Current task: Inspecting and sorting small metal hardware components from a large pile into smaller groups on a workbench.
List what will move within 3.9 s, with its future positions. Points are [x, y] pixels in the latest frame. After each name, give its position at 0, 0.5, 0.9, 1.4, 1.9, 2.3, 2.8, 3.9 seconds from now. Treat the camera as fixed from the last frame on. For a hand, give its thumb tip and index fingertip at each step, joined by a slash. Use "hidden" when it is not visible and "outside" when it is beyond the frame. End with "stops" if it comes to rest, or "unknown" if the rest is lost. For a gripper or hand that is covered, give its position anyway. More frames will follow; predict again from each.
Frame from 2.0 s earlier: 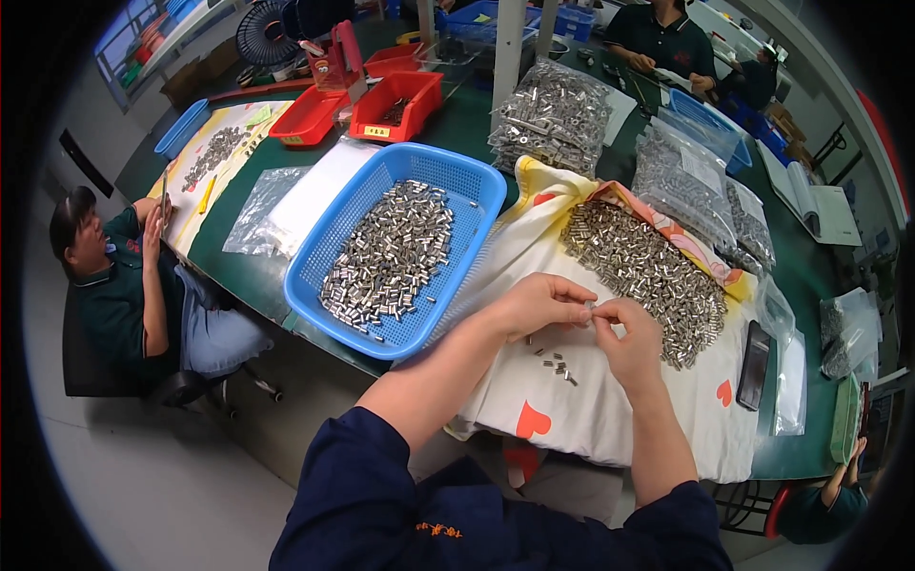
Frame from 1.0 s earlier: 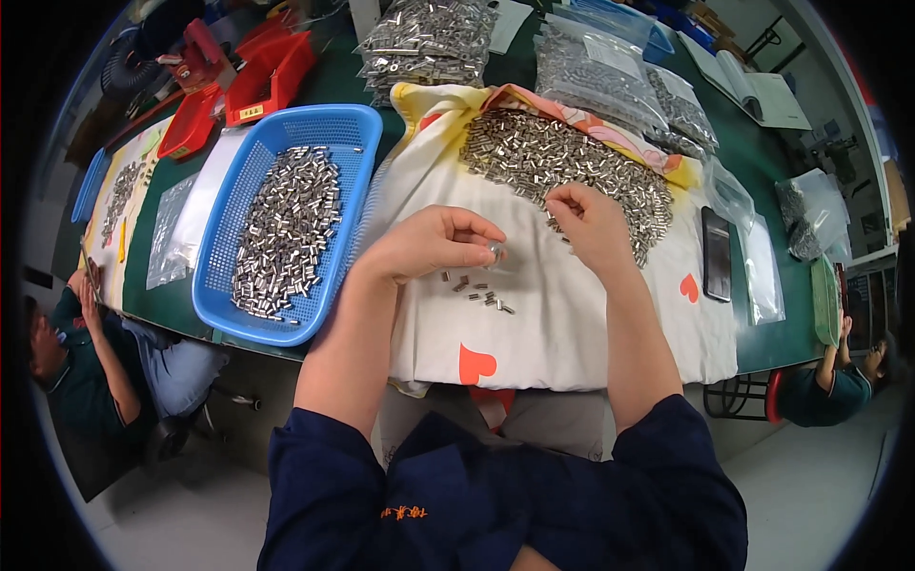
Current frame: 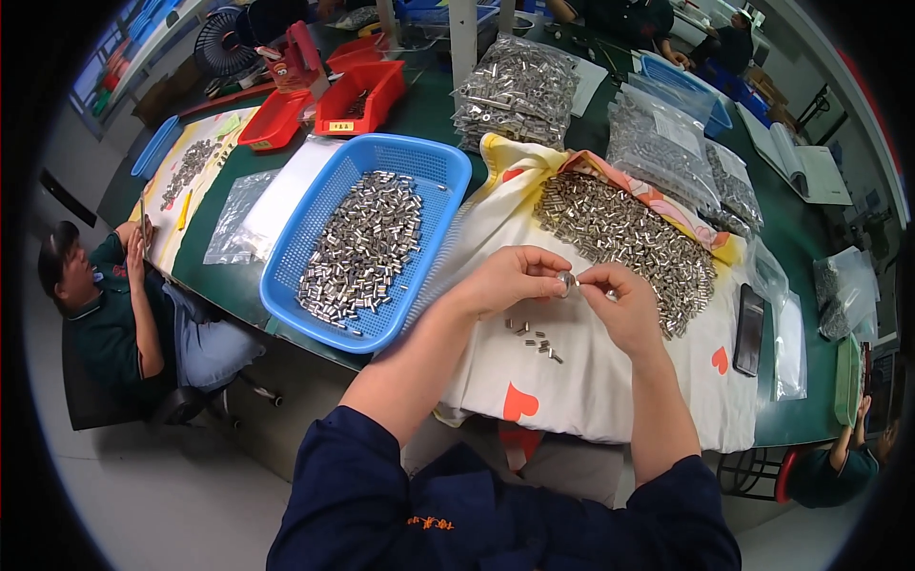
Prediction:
round metal ring gauge: [566, 284] [566, 285] [563, 287] [566, 298] [562, 299] [546, 285] [556, 285] [559, 296]
left hand: [560, 290]/[569, 272] [560, 291]/[567, 274] [558, 288]/[565, 274] [562, 309]/[569, 291] [560, 308]/[570, 293] [543, 289]/[549, 273] [550, 285]/[558, 267] [554, 297]/[563, 282]
right hand: [585, 288]/[583, 280] [576, 295]/[576, 288] [574, 295]/[576, 288] [601, 296]/[604, 291] [615, 295]/[614, 294] [595, 282]/[591, 276] [570, 293]/[570, 284] [569, 298]/[575, 292]

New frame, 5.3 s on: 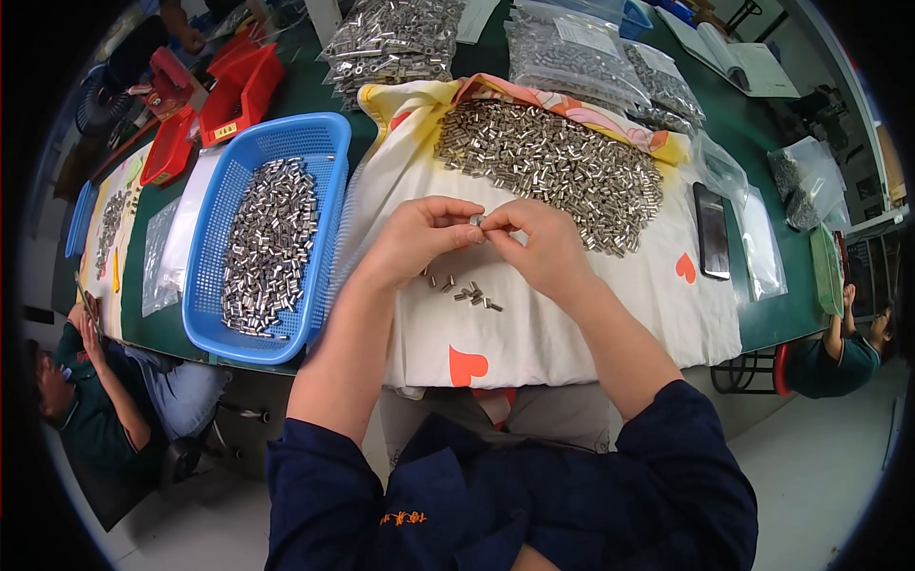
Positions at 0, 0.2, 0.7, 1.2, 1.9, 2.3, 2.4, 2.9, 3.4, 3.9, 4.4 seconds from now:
round metal ring gauge: [476, 224] [478, 235] [484, 238] [479, 229] [478, 232] [477, 227] [482, 227] [480, 235] [464, 201] [464, 198] [477, 211]
left hand: [475, 231]/[478, 213] [476, 242]/[483, 222] [479, 253]/[487, 231] [476, 232]/[481, 213] [479, 242]/[483, 224] [475, 222]/[480, 213] [476, 216]/[483, 210] [474, 229]/[482, 220] [454, 194]/[458, 183] [449, 193]/[456, 180] [467, 213]/[477, 193]
right hand: [495, 230]/[495, 223] [496, 237]/[496, 228] [528, 213]/[529, 215] [499, 232]/[494, 225] [493, 243]/[496, 230] [494, 226]/[495, 217] [492, 223]/[494, 212] [498, 218]/[500, 211] [529, 207]/[529, 206] [513, 204]/[510, 199] [498, 215]/[494, 207]

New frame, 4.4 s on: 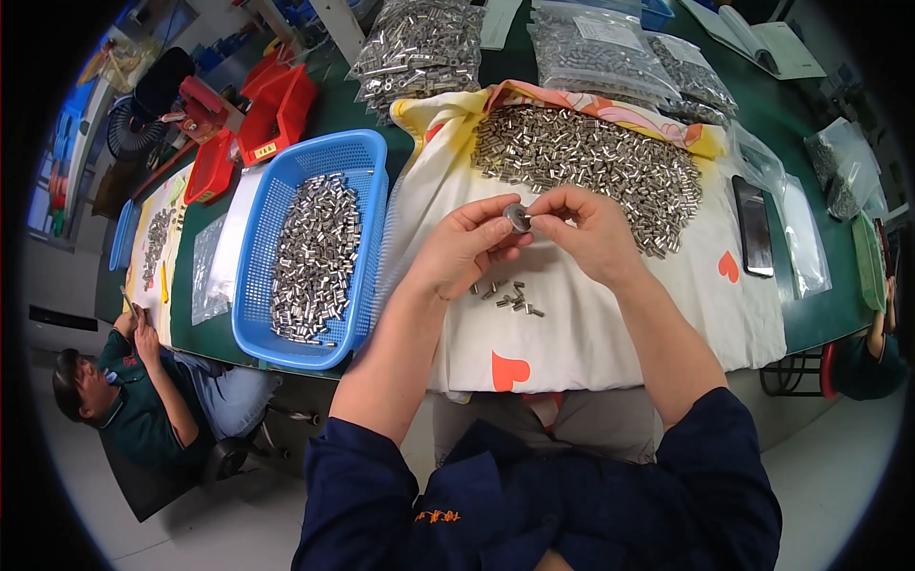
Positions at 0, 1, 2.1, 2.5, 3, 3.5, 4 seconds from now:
small metal sleeve: [528, 217] [521, 223] [527, 264] stops
left hand: [505, 221]/[515, 200] [515, 230]/[519, 205] [506, 221]/[512, 207] [500, 212]/[504, 199] [513, 227]/[516, 207] [516, 238]/[518, 216] [516, 234]/[520, 210]
right hand: [536, 221]/[532, 214] [533, 226]/[531, 217] [573, 214]/[570, 212] [575, 205]/[574, 202] [536, 231]/[531, 224] stops

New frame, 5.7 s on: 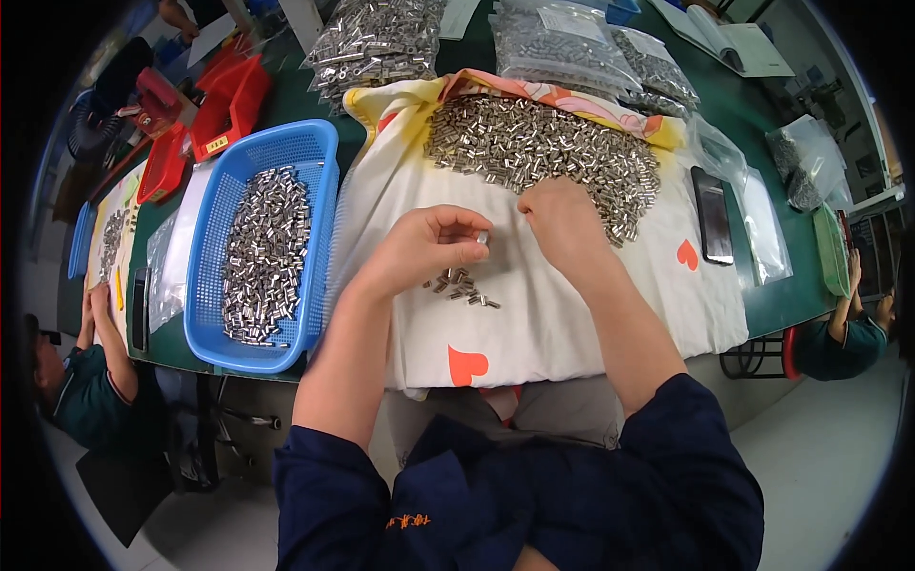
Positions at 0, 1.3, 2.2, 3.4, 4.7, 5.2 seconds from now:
round metal ring gauge: [482, 238] [479, 236] [474, 227] [493, 273] [484, 257] [475, 225]
left hand: [479, 255]/[486, 231] [473, 247]/[480, 224] [470, 236]/[476, 213] [490, 290]/[496, 267] [477, 271]/[489, 250] [471, 233]/[479, 210]
right hand: [534, 210]/[530, 209] [507, 211]/[508, 203] [500, 217]/[497, 211] [556, 242]/[541, 192] [513, 204]/[515, 202] [513, 205]/[510, 202]

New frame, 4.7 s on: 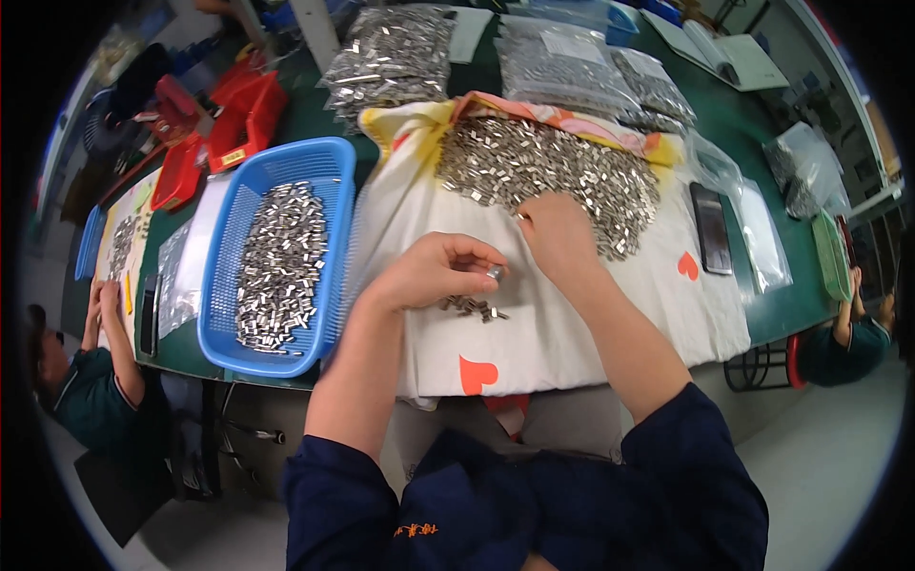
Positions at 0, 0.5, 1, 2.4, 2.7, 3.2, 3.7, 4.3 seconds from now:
round metal ring gauge: [495, 273] [485, 242] [483, 237] [496, 268] [485, 250] [485, 242] [496, 271] [487, 255]
small metal sleeve: [522, 217] [511, 221] [490, 239] hidden hidden hidden hidden hidden
small metal sleeve: hidden hidden hidden hidden [507, 229] [491, 243] hidden hidden
left hand: [488, 286]/[499, 266] [481, 250]/[489, 228] [477, 246]/[484, 218] [487, 286]/[500, 259] [484, 263]/[490, 235] [486, 255]/[489, 231] [489, 287]/[498, 261] [486, 271]/[492, 245]
right hand: [521, 222]/[523, 221] [521, 223]/[518, 220] [499, 246]/[498, 237] [542, 226]/[541, 220] [521, 234]/[518, 231] [505, 247]/[505, 242] [524, 213]/[518, 206] [525, 236]/[521, 230]

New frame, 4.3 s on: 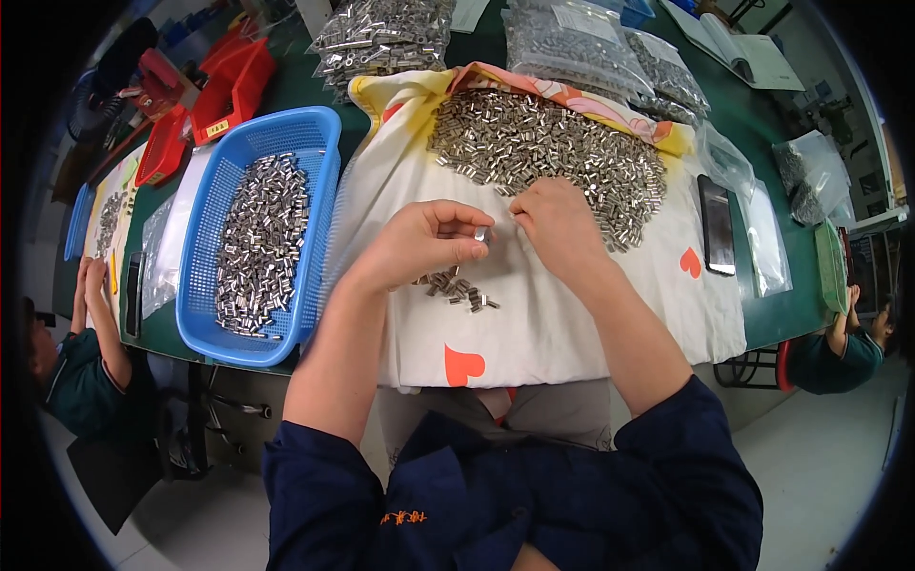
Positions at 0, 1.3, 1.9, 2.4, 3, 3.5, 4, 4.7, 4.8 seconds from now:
round metal ring gauge: [482, 236] [490, 262] [478, 223] [479, 226] [487, 250] [488, 239] [478, 214] [480, 231] [481, 238]
small metal sleeve: hidden hidden hidden hidden hidden hidden [487, 218] [494, 221] [520, 192]
left hand: [480, 253]/[488, 225] [481, 275]/[493, 248] [475, 235]/[480, 208] [479, 238]/[483, 214] [485, 265]/[494, 238] [488, 254]/[495, 229] [473, 225]/[480, 197] [478, 248]/[486, 220] [476, 255]/[487, 226]
right hand: [524, 216]/[520, 210] [533, 206]/[536, 202] [500, 229]/[496, 220] [501, 234]/[500, 229] [509, 198]/[505, 186] [529, 205]/[530, 198] [495, 223]/[498, 216] [504, 222]/[503, 214] [527, 198]/[525, 190]

